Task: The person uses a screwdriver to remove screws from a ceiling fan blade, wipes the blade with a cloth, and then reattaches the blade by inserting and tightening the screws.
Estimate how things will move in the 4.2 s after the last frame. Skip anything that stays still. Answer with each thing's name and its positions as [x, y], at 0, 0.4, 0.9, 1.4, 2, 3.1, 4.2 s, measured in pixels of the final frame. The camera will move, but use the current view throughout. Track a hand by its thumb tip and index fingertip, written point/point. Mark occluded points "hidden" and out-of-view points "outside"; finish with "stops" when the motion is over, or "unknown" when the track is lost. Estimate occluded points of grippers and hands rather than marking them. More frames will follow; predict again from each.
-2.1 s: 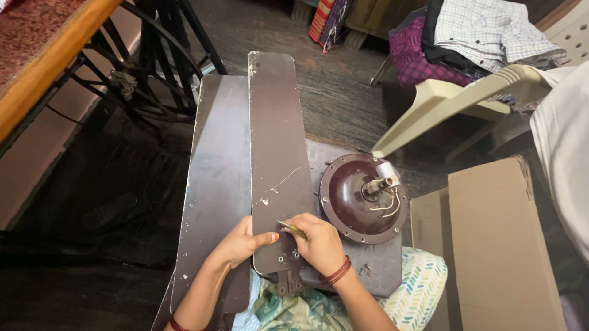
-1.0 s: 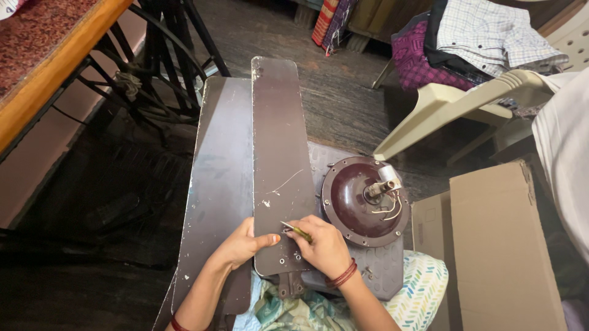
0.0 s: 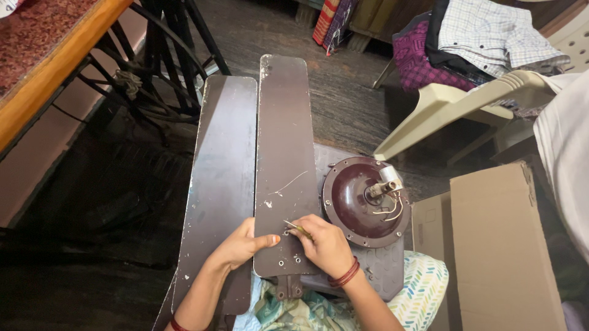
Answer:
yellow-handled screwdriver: [300, 229] [298, 229] [293, 230] [290, 228] [279, 239] [286, 234] [286, 235]
right hand: [296, 232]/[293, 226] [296, 234]/[293, 228] [298, 234]/[290, 228] [295, 234]/[291, 231] [296, 245]/[285, 232] [293, 237]/[289, 230] [296, 234]/[286, 231]

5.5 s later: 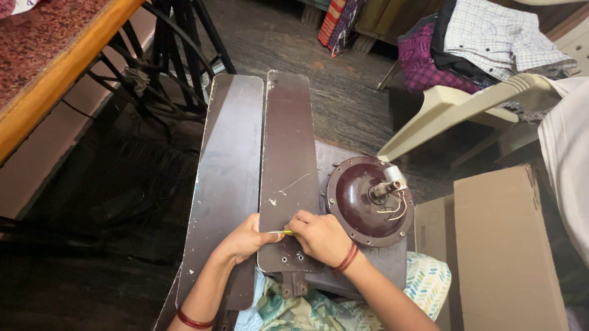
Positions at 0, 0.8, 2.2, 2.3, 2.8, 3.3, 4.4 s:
maroon fan blade with bracket: [290, 169] [289, 170] [289, 170] [289, 170] [289, 171] [297, 170] [313, 150]
yellow-handled screwdriver: [287, 233] [297, 232] [304, 220] [305, 222] [334, 233] [330, 266] [346, 271]
left hand: [282, 237]/[288, 228] [282, 235]/[285, 226] [282, 235]/[287, 224] [282, 235]/[287, 224] [283, 231]/[287, 224] [287, 234]/[291, 221] [301, 237]/[306, 217]
right hand: [296, 235]/[291, 229] [301, 236]/[292, 226] [296, 224]/[300, 217] [294, 229]/[299, 226] [321, 231]/[333, 235] [317, 245]/[314, 241] [327, 259]/[327, 230]

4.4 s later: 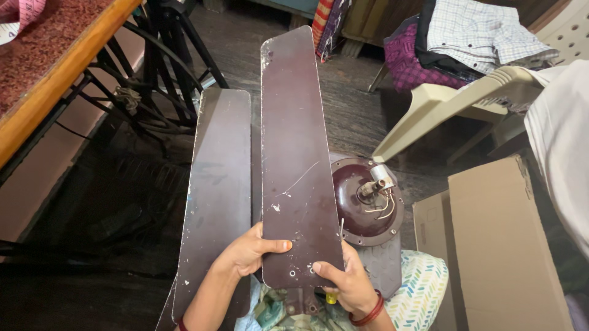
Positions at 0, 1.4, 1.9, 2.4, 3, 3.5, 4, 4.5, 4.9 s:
maroon fan blade with bracket: [296, 158] [290, 131] [262, 164] [281, 176] [281, 179] [280, 176] stops
yellow-handled screwdriver: [335, 276] [309, 265] [270, 268] [257, 264] [354, 263] [330, 257] [308, 244] [314, 242] [329, 276]
left hand: [289, 245]/[295, 224] [280, 238]/[288, 233] [282, 232]/[282, 240] [284, 243]/[287, 241] [280, 241]/[283, 237] [285, 247]/[285, 240] stops
right hand: [316, 265]/[315, 236] [301, 269]/[307, 233] [279, 277]/[281, 243] [267, 269]/[274, 253] [340, 259]/[338, 250] [330, 263]/[328, 249] [316, 254]/[308, 241] [323, 256]/[315, 237] [334, 289]/[328, 274]

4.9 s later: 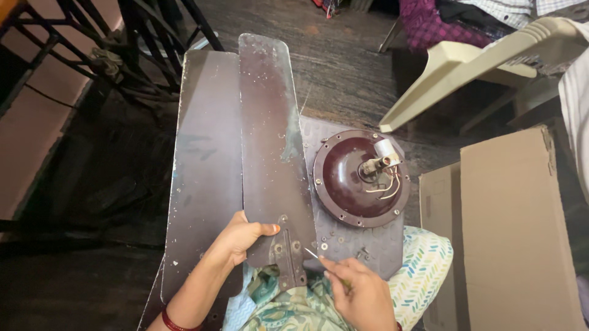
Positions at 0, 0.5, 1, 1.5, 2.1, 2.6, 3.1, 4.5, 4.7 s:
yellow-handled screwdriver: [323, 261] [314, 259] [323, 261] [325, 259] [319, 254] [327, 260] [316, 262] [307, 263] [308, 270]
right hand: [328, 274]/[322, 258] [326, 279]/[313, 258] [330, 280]/[316, 257] [332, 275]/[316, 255] [335, 277]/[315, 249] [332, 275]/[316, 254] [320, 279]/[307, 252] [316, 286]/[308, 261] [312, 291]/[303, 264]

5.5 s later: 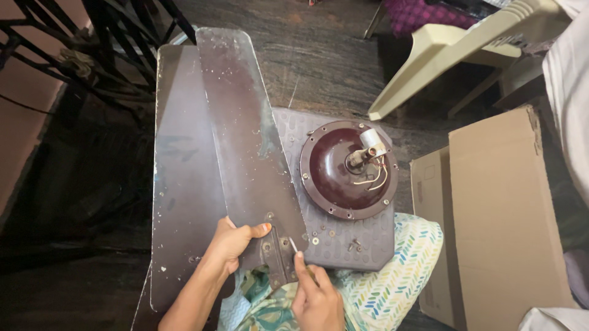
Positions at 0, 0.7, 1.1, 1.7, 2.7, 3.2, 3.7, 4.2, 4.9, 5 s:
maroon fan blade with bracket: [246, 145] [238, 141] [215, 108] [225, 105] [248, 98] [228, 89] [238, 92] [225, 94] [225, 100] [228, 102]
yellow-handled screwdriver: [301, 259] [307, 268] [287, 292] [318, 295] [362, 242] [333, 254] [333, 230] [301, 290] [298, 301] [278, 307]
light blue cloth: [233, 306] [233, 306] [233, 306] [233, 306] [322, 233] [304, 261] [305, 230] [288, 296] [283, 306] [264, 312]
left hand: [268, 227]/[265, 219] [265, 221]/[261, 210] [254, 219]/[251, 200] [255, 202]/[252, 189] [260, 198]/[260, 185] [244, 190]/[243, 177] [251, 196]/[251, 181] [245, 196]/[246, 180] [247, 198]/[248, 181] [249, 201]/[250, 182]
right hand: [303, 284]/[296, 256] [298, 270]/[309, 253] [280, 301]/[283, 300] [298, 295]/[295, 292] [355, 247]/[359, 219] [332, 260]/[325, 239] [330, 234]/[324, 213] [305, 299]/[294, 280] [302, 311]/[288, 297] [281, 317]/[269, 302]

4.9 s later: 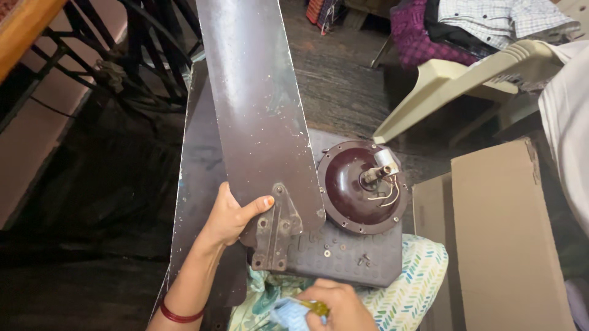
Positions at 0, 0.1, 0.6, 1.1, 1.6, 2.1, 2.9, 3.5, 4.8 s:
maroon fan blade with bracket: [258, 110] [261, 112] [261, 116] [260, 117] [259, 117] [265, 120] [271, 133] [267, 149] [270, 158]
yellow-handled screwdriver: [311, 305] [291, 309] [311, 294] [322, 268] [334, 262] [329, 263] [327, 263] [366, 264] [289, 225]
light blue cloth: [291, 314] [272, 319] [253, 312] stops
small silver washer: [327, 253] [327, 253] [327, 253] [327, 253] [327, 253] [327, 253] [327, 253] [327, 253] [276, 228]
left hand: [271, 200]/[271, 185] [273, 203]/[273, 185] [274, 206]/[274, 190] [280, 212]/[280, 196] [281, 214]/[280, 197] [282, 217]/[281, 199] [282, 220]/[281, 204] [276, 226]/[273, 214] [270, 238]/[271, 228]
right hand: [314, 315]/[301, 300] [294, 320]/[282, 304] [284, 300]/[289, 297] [303, 270]/[302, 272] [318, 265]/[315, 270] [312, 265]/[311, 271] [314, 267]/[315, 273] [356, 261]/[357, 253] [276, 233]/[278, 222]

